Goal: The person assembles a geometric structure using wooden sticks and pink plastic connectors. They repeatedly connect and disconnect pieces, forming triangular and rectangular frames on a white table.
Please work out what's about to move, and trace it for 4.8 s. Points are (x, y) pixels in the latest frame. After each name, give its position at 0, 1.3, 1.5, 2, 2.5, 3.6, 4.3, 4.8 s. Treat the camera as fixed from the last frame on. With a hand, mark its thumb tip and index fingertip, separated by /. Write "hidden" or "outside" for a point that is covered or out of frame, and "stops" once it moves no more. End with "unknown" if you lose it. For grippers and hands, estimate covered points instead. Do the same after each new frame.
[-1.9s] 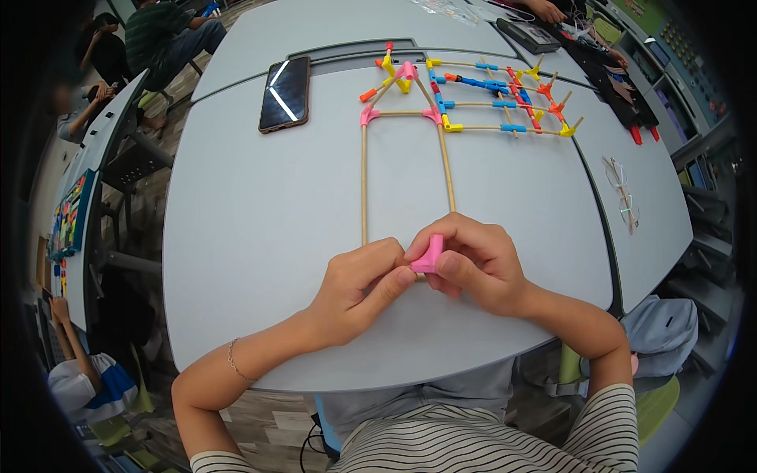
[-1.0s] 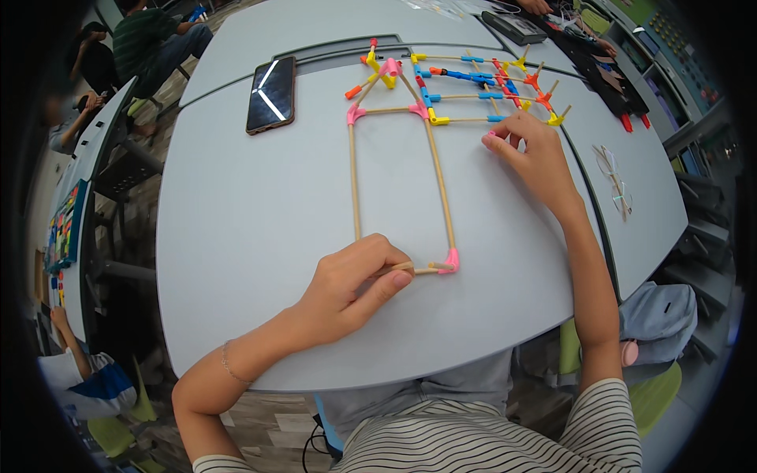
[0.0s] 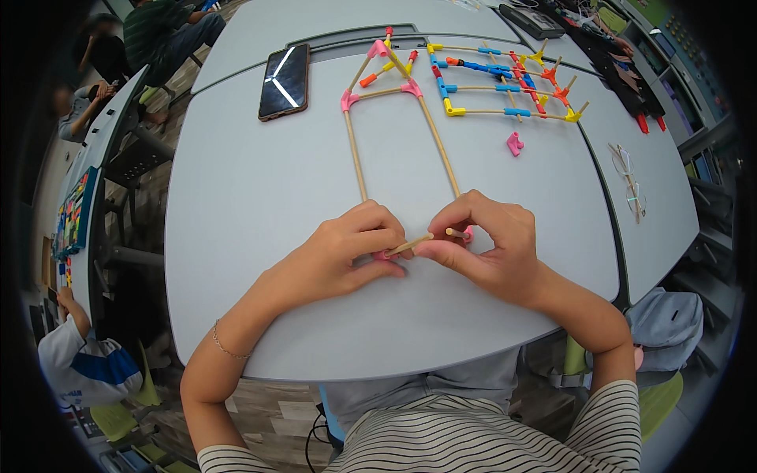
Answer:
pink plastic connector: (348, 101) (359, 102) (357, 101) (357, 101) (345, 102) (353, 101) (341, 101) (363, 100)
pink plastic connector: (413, 88) (425, 94) (422, 92) (422, 92) (413, 90) (419, 94) (406, 88) (431, 90)
short wooden stick: (409, 245) (487, 120) (488, 127) (479, 145) stops
short wooden stick: (455, 233) (458, 245) (451, 244) (451, 244) (438, 254) hidden (490, 168) (490, 168)
short wooden stick: hidden (426, 256) (422, 255) (422, 255) (411, 257) (417, 256) (409, 246) (405, 258)
short wooden stick: (380, 93) (392, 96) (389, 96) (389, 96) (379, 95) (387, 96) (374, 93) (396, 93)
left hand: (399, 279)/(402, 254) (395, 277)/(389, 263) (395, 277)/(389, 265) (386, 274)/(378, 262) (385, 277)/(377, 265) (383, 275)/(375, 263) (388, 269)/(379, 255) (390, 269)/(377, 262)
right hand: (420, 246)/(439, 237) (517, 124)/(516, 120) (511, 128)/(517, 124) (444, 230)/(458, 209) (434, 257)/(445, 250) (475, 153)/(481, 149) (434, 254)/(433, 238) (426, 265)/(417, 254)

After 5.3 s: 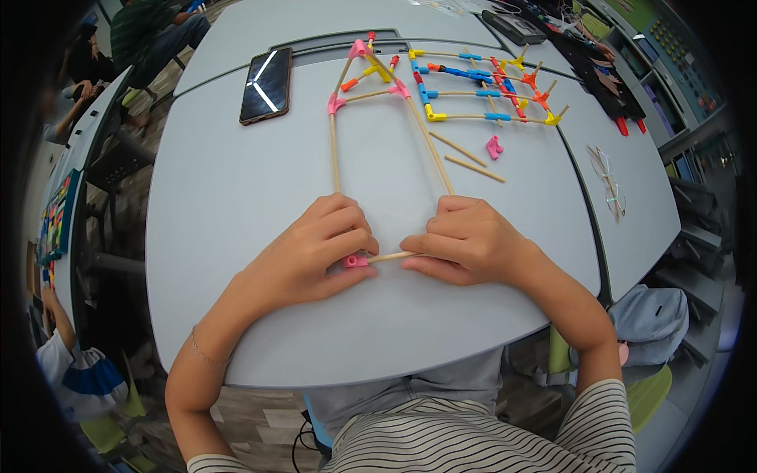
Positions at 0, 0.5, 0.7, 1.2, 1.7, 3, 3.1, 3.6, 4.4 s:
pink plastic connector: (354, 260) (362, 252) (364, 251) (365, 258) (360, 258) (386, 303) (390, 300) (387, 252) (381, 257)
pink plastic connector: hidden hidden hidden hidden (441, 234) (426, 238) (426, 236) (387, 186) (379, 171)
pink plastic connector: (358, 48) (380, 48) (387, 50) (387, 52) (347, 52) (289, 79) (272, 85) (186, 147) (172, 155)
pink plastic connector: (335, 104) (345, 98) (349, 99) (351, 101) (319, 107) (243, 157) (232, 167) (195, 238) (190, 242)
pink plastic connector: (400, 89) (409, 96) (414, 98) (416, 99) (381, 93) (301, 131) (288, 136) (224, 178) (212, 175)
short wooden stick: (392, 255) (379, 250) (382, 254) hidden hidden (477, 153) stops
long wooden stick: (336, 175) (344, 171) (348, 169) (349, 171) (329, 174) (291, 217) (287, 226) (264, 250) (263, 252)
long wooden stick: (435, 156) (435, 166) (440, 169) (440, 171) (416, 158) (366, 181) (357, 182) (305, 180) (294, 170)
short wooden stick: (344, 74) (360, 71) (366, 72) (367, 74) (330, 77) (262, 116) (247, 125) (185, 194) (176, 202)
short wooden stick: (381, 66) (397, 71) (403, 73) (404, 74) (366, 71) (296, 106) (280, 111) (207, 164) (193, 164)
short wooden stick: (367, 96) (378, 96) (382, 97) (383, 98) (349, 98) (272, 141) (259, 149) (208, 206) (200, 207)
left hand: (370, 270)/(367, 257) (376, 265)/(374, 244) (376, 268)/(372, 239) (364, 268)/(364, 246) (356, 268)/(351, 253) (341, 279)/(348, 276) (341, 280)/(349, 277) (350, 256)/(349, 250) (343, 254)/(346, 250)
right hand: (409, 266)/(417, 250) (402, 262)/(399, 248) (407, 266)/(399, 253) (394, 267)/(393, 256) (437, 165)/(441, 154) (387, 310)/(406, 296) (390, 308)/(409, 294) (382, 255)/(408, 271) (384, 262)/(391, 251)

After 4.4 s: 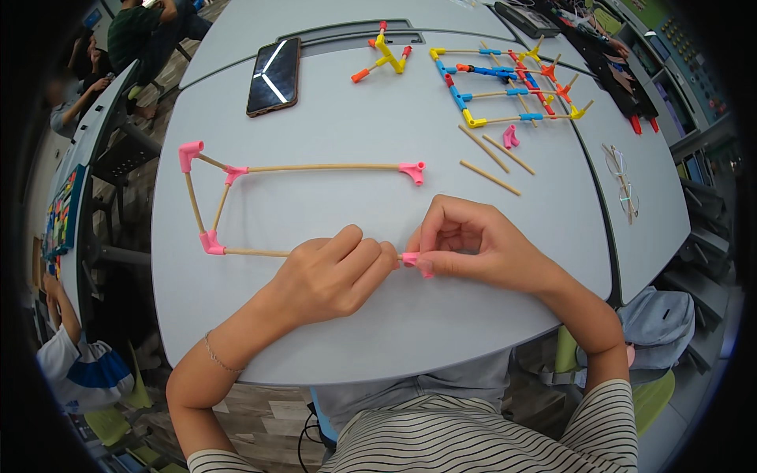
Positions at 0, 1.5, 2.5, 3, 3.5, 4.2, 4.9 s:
pink plastic connector: (510, 137) (510, 137) (510, 137) (510, 137) (519, 131) (339, 136) (331, 135)
pink plastic connector: (415, 260) hidden (466, 238) (489, 232) (521, 128) (343, 138) (360, 129)
pink plastic connector: (414, 171) (426, 210) (438, 229) (461, 223) (517, 133) (347, 144) (365, 151)
pink plastic connector: (189, 153) (195, 309) (179, 334) (177, 307) (181, 308) (207, 277) (234, 305)
pink plastic connector: (211, 244) (255, 332) hidden hidden hidden (241, 315) (270, 341)
pink plastic connector: (234, 173) (241, 262) (216, 255) (229, 254) (224, 250) (241, 245) (257, 261)
long wooden stick: (290, 253) (396, 334) (342, 348) (339, 357) (330, 342) (340, 336) (360, 344)
long wooden stick: (322, 167) (330, 229) (319, 247) (326, 236) (326, 233) (326, 233) (342, 242)
short wooden stick: (195, 202) (224, 329) (209, 336) (206, 323) (209, 323) (224, 304) (251, 327)
short wooden stick: (213, 162) (217, 282) (194, 291) (200, 278) (201, 275) (223, 257) (242, 278)
short wooden stick: (221, 207) (247, 300) (226, 296) (236, 294) (230, 289) (240, 285) (261, 302)
left hand: (374, 255)/(378, 252) (405, 297)/(428, 260) (365, 245)/(373, 243) (364, 240)/(367, 238) (370, 237)/(368, 234) (375, 241)/(383, 227) (213, 139)/(212, 150)
right hand: (419, 265)/(425, 254) (423, 200)/(439, 241) (411, 241)/(423, 262) (440, 223)/(452, 207) (510, 119)/(519, 127) (334, 146)/(345, 129) (385, 237)/(398, 225)

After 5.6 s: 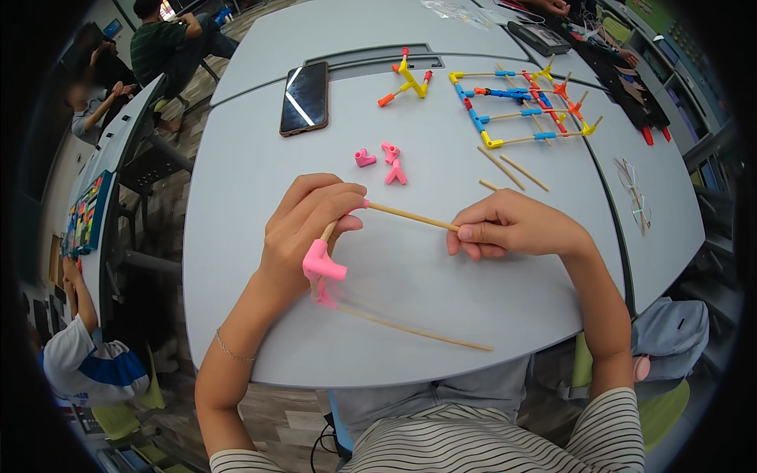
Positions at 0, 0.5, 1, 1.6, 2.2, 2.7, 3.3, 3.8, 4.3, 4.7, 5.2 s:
pink plastic connector: (321, 263) (259, 140) (288, 190) (316, 189) (365, 111) (242, 89) (383, 153) (428, 223) (402, 254) (401, 253) (351, 210)
pink plastic connector: (324, 298) (281, 268) (316, 292) (323, 277) (333, 231) (271, 194) (339, 257) (405, 312) (398, 336) (396, 327) (392, 312)
pink plastic connector: (361, 205) (320, 195) (340, 194) hidden hidden (301, 121) (454, 247) (501, 284) (487, 304) (484, 297) (487, 293)
long wooden stick: (408, 331) (436, 273) (438, 315) (411, 293) (405, 254) (418, 217) (423, 236) stops
long wooden stick: (427, 220) (445, 182) (427, 213) stops
short wooden stick: (268, 264) (262, 208) (296, 250) (313, 240) (337, 166) (246, 133) (364, 194) (411, 268) (396, 300) (393, 295) (404, 257)
short wooden stick: (329, 231) (283, 164) hidden hidden hidden (270, 105) (423, 197) hidden hidden hidden (446, 241)
short wooden stick: (294, 266) (298, 230) (320, 245) (322, 234) (301, 187) (285, 147) (409, 253) (447, 293) (434, 317) (434, 311) (434, 300)
left hand: (360, 207)/(357, 200) (305, 164)/(320, 188) (326, 182)/(339, 191) (335, 180)/(345, 179) (313, 195)/(349, 203) (239, 147)/(260, 193) (340, 198)/(331, 259) (407, 256)/(413, 221) (404, 260)/(416, 245) (399, 256)/(409, 236) (354, 208)/(371, 209)
right hand: (457, 228)/(458, 248) (476, 177)/(475, 175) (448, 220)/(454, 210) (442, 291)/(443, 314) (426, 271)/(422, 291) (446, 231)/(444, 219) (457, 196)/(442, 195) (439, 235)/(421, 260) (413, 259)/(399, 286) (420, 250)/(398, 278) (433, 212)/(415, 264)

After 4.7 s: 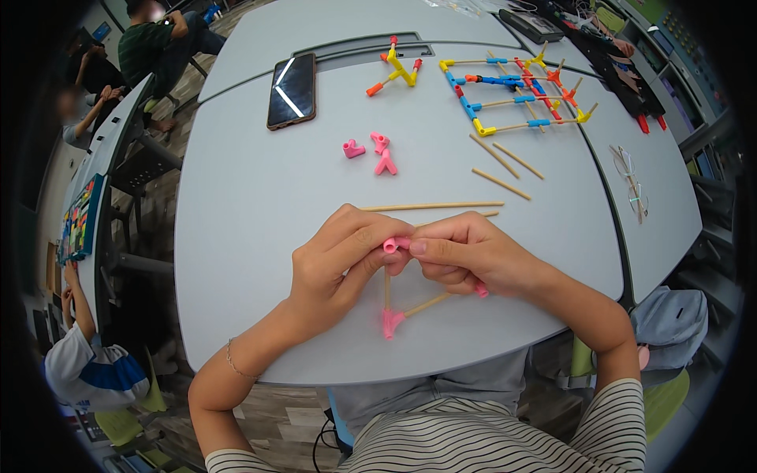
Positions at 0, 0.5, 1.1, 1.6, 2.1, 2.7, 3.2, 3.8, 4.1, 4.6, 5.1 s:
pink plastic connector: (394, 245) (341, 202) hidden hidden hidden hidden hidden hidden hidden (361, 284) (360, 280)
pink plastic connector: (390, 322) (386, 305) (378, 307) (380, 320) (393, 280) (386, 284) (373, 215) (379, 230) (384, 221) (367, 214) (365, 207)
pink plastic connector: (480, 289) (484, 284) (468, 281) (474, 310) (481, 313) (473, 314) (395, 265) (380, 282) (362, 297) (428, 318) (409, 307)
short wooden stick: (387, 289) (397, 250) (392, 242) (413, 259) (432, 242) (431, 249) (419, 209) (422, 257) (419, 238) (410, 213) (410, 204)
short wooden stick: hidden (439, 231) (427, 210) (438, 215) (464, 190) (480, 207) (462, 188) (447, 241) (445, 236) (431, 234) (438, 230)
short wooden stick: (429, 304) (429, 292) (425, 288) (429, 312) (438, 298) (431, 299) (383, 245) (379, 267) (363, 274) (397, 275) (386, 265)
left hand: (392, 248)/(402, 227) (344, 200)/(361, 201) (410, 256)/(402, 295) (425, 276)/(407, 311) (403, 241)/(403, 278) (399, 242)/(390, 282) (346, 204)/(383, 232) (383, 248)/(392, 248) (376, 236)/(377, 262) (368, 223)/(396, 274) (367, 220)/(388, 265)
right hand: (413, 241)/(391, 270) (425, 202)/(409, 256) (437, 206)/(406, 226) (420, 237)/(417, 245) (430, 197)/(459, 229) (439, 218)/(469, 246) (439, 196)/(455, 230) (443, 272)/(438, 300) (427, 258)/(438, 274) (455, 214)/(448, 205) (457, 212)/(443, 193)

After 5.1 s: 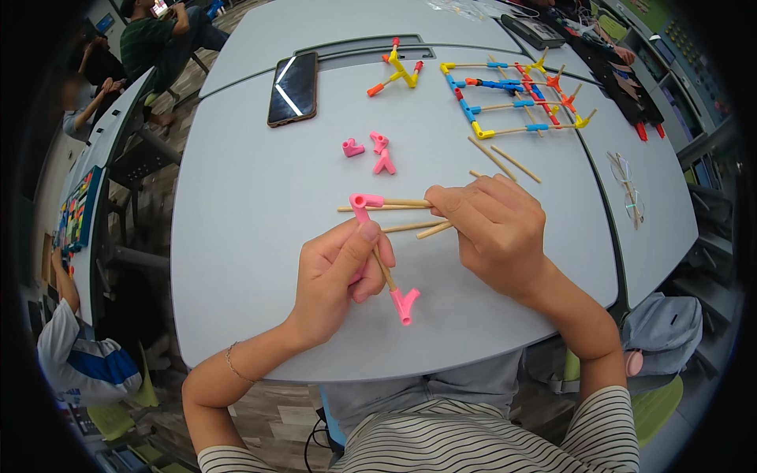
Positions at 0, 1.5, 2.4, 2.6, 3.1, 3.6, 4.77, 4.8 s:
pink plastic connector: (356, 277) (351, 260) hidden hidden (369, 263) (335, 253) (359, 251) (360, 253)
pink plastic connector: (363, 205) (342, 200) (399, 257) (383, 240) (391, 256) (331, 225) (368, 245) (369, 247)
pink plastic connector: (405, 305) (420, 271) hidden hidden (438, 279) (369, 228) (382, 239) (384, 241)
short wooden stick: (408, 202) (405, 219) (410, 224) (421, 209) (471, 175) (454, 178) (478, 170) (489, 160)
short wooden stick: (435, 229) (423, 223) (430, 236) (436, 222) (473, 192) (476, 198) (489, 183) (497, 174)
short wooden stick: (382, 263) (389, 236) hidden hidden (445, 229) (411, 222) (483, 177) (492, 168)
left hand: (364, 217)/(384, 263) (362, 201)/(393, 230) (397, 238)/(388, 254) (387, 233)/(378, 250) (412, 249)/(419, 270) (360, 196)/(361, 239) (392, 240)/(379, 245) (394, 245)/(380, 243)
right hand: (454, 212)/(441, 192) (404, 234)/(406, 254) (407, 241)/(409, 277) (411, 221)/(406, 257) (455, 176)/(434, 219) (433, 202)/(431, 221) (450, 184)/(465, 199) (465, 169)/(477, 177)

